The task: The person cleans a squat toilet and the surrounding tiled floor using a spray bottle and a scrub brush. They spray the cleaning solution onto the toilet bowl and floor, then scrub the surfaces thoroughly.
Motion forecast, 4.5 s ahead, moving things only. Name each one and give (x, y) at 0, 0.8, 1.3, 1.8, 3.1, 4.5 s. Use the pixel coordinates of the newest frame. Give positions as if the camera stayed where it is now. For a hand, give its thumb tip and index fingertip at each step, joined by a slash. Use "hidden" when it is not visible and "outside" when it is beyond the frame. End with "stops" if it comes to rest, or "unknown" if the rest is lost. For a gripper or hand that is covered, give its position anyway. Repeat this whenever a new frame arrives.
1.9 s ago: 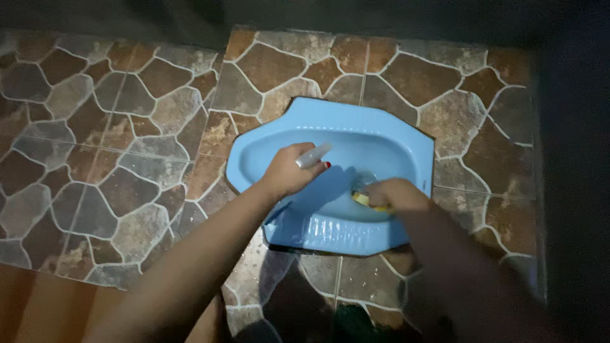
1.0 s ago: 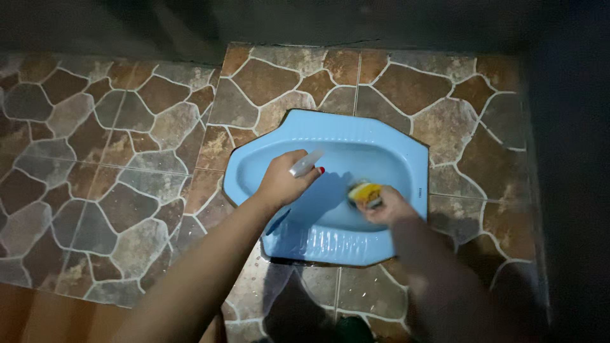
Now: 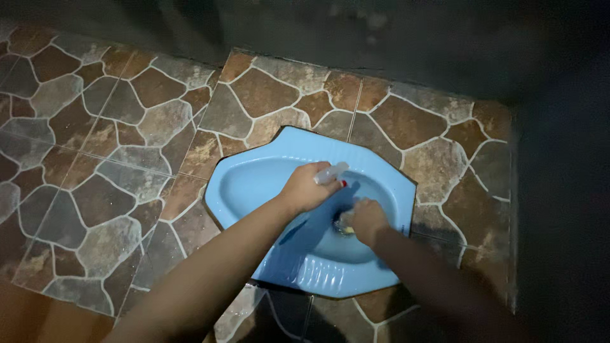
clear spray bottle with blue label: (311, 198) (301, 176) (280, 197) (244, 236) (233, 237) (226, 231)
gray scrub brush with yellow bristles: (348, 222) (358, 213) (350, 221) (344, 233) (344, 217) (349, 218)
left hand: (339, 184)/(332, 178) (328, 167)/(321, 164) (307, 172)/(297, 173) (275, 207)/(267, 206) (260, 213)/(251, 213) (254, 206)/(246, 207)
right hand: (356, 222)/(349, 221) (358, 208)/(351, 207) (361, 227)/(354, 222) (351, 242)/(349, 236) (357, 209)/(345, 215) (365, 226)/(366, 220)

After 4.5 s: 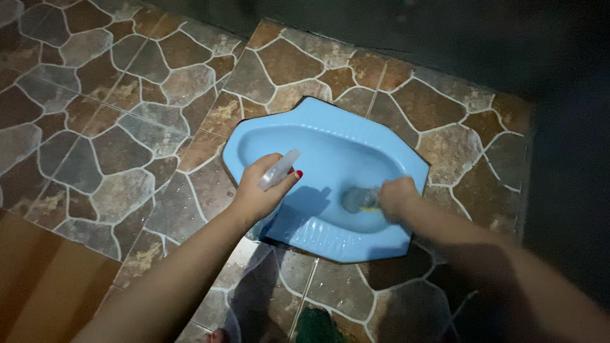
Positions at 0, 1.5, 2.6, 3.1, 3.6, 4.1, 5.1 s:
clear spray bottle with blue label: (268, 198) (314, 206) (247, 201) (225, 204) (222, 205) (218, 197) (202, 183)
gray scrub brush with yellow bristles: (370, 201) (384, 211) (366, 197) (299, 197) (352, 168) (269, 148) (277, 144)
left hand: (299, 175)/(288, 176) (348, 186)/(336, 183) (275, 169)/(263, 167) (252, 170)/(240, 169) (249, 167)/(237, 163) (244, 161)/(235, 156) (221, 142)/(214, 144)
right hand: (387, 209)/(386, 204) (404, 223)/(405, 212) (369, 201)/(383, 175) (312, 216)/(308, 185) (374, 182)/(349, 181) (289, 174)/(272, 153) (279, 167)/(275, 138)

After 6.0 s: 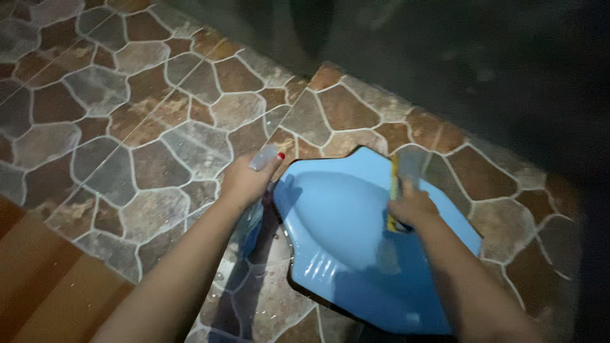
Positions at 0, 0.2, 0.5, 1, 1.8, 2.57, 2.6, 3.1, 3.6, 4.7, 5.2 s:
clear spray bottle with blue label: (254, 202) (245, 202) (237, 205) (243, 226) (256, 237) (272, 247) (272, 247) (267, 242) (278, 297) (259, 268) (268, 269)
gray scrub brush with yellow bristles: (404, 186) (350, 170) (295, 190) (337, 274) (335, 244) (321, 238) (320, 242) (379, 268) (348, 235) (353, 264) (376, 259)
left hand: (280, 160)/(268, 162) (271, 160)/(261, 162) (265, 156)/(254, 161) (278, 182)/(265, 175) (292, 205)/(285, 196) (304, 210)/(298, 202) (305, 211)/(298, 204) (303, 210)/(297, 211) (322, 264)/(317, 261) (307, 233)/(300, 224) (310, 236)/(301, 230)
right hand: (390, 205)/(402, 176) (341, 192)/(348, 161) (294, 219)/(288, 192) (349, 312)/(333, 285) (339, 263)/(334, 242) (312, 251)/(309, 240) (312, 258)/(307, 244) (382, 292)/(377, 269) (348, 256)/(344, 231) (360, 280)/(343, 263) (376, 280)/(372, 256)

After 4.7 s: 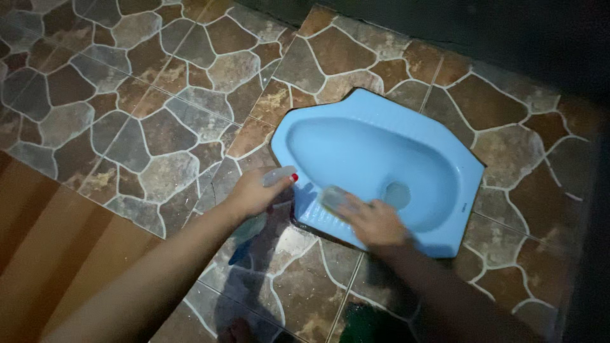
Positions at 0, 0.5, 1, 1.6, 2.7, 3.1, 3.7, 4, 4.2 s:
clear spray bottle with blue label: (255, 213) (264, 215) (289, 214) (331, 221) (383, 203) (373, 198) (379, 184) (358, 180) (353, 170)
gray scrub brush with yellow bristles: (348, 209) (372, 204) (331, 220) (462, 222) (471, 175) (492, 179) (483, 146) (432, 128) (431, 132)
left hand: (295, 178)/(291, 173) (299, 181)/(294, 180) (329, 183)/(319, 186) (380, 192)/(365, 198) (426, 165)/(411, 176) (415, 159)/(401, 174) (421, 141)/(406, 156) (397, 134)/(383, 148) (391, 123)/(379, 136)
right hand: (355, 222)/(338, 208) (373, 223)/(368, 202) (320, 228)/(320, 226) (455, 235)/(467, 216) (466, 191)/(462, 169) (488, 193)/(493, 170) (481, 158)/(483, 136) (435, 143)/(427, 122) (436, 148)/(426, 129)

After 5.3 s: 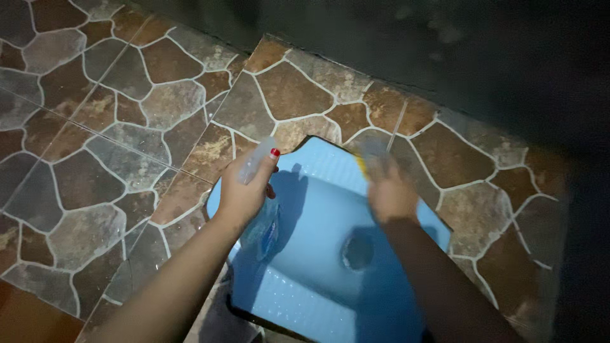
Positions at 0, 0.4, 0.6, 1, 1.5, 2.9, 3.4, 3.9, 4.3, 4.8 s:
clear spray bottle with blue label: (257, 210) (245, 207) (229, 207) (190, 210) (130, 206) (131, 178) (166, 159) (169, 176) (252, 189) (347, 209)
gray scrub brush with yellow bristles: (377, 167) (357, 164) (269, 177) (345, 164) (319, 141) (356, 110) (228, 141) (419, 167) (444, 146) (478, 166)
left hand: (275, 155)/(276, 165) (261, 150)/(264, 156) (241, 145)/(245, 150) (200, 146)/(207, 153) (135, 144)/(147, 152) (141, 117)/(152, 133) (172, 103)/(185, 113) (185, 115)/(193, 122) (276, 129)/(275, 141) (396, 155)/(381, 161)
right hand: (372, 182)/(373, 158) (350, 174)/(360, 161) (276, 188)/(275, 165) (341, 179)/(345, 165) (311, 147)/(316, 127) (347, 126)/(362, 109) (221, 150)/(224, 147) (409, 182)/(420, 166) (435, 167)/(440, 166) (471, 186)/(471, 175)

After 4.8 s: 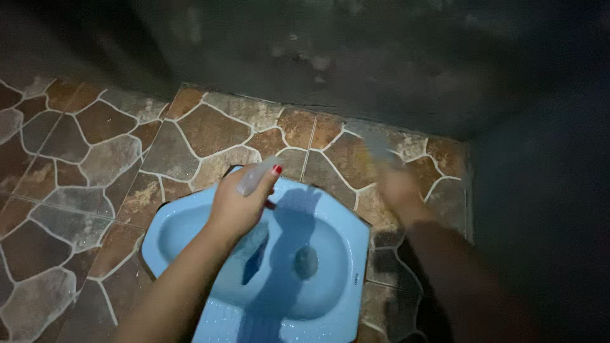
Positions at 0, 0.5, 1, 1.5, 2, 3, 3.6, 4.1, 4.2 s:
clear spray bottle with blue label: (249, 229) (295, 194) (306, 185) (308, 188) (314, 185) (176, 144) (137, 158) (137, 147) (135, 145)
gray scrub brush with yellow bristles: (382, 159) (381, 155) (379, 154) (446, 171) (398, 151) (296, 125) (284, 119) (262, 115) (226, 109)
left hand: (277, 171)/(275, 177) (336, 151)/(326, 161) (346, 138)/(330, 147) (339, 135)/(321, 140) (335, 133)/(323, 130) (178, 89)/(176, 96) (130, 121)/(130, 126) (136, 116)/(135, 117) (135, 118)/(133, 117)
right hand: (380, 178)/(380, 168) (368, 177)/(377, 160) (376, 175)/(384, 166) (425, 178)/(440, 168) (391, 166)/(396, 158) (287, 142)/(297, 118) (274, 138)/(284, 117) (253, 129)/(261, 117) (224, 128)/(226, 109)

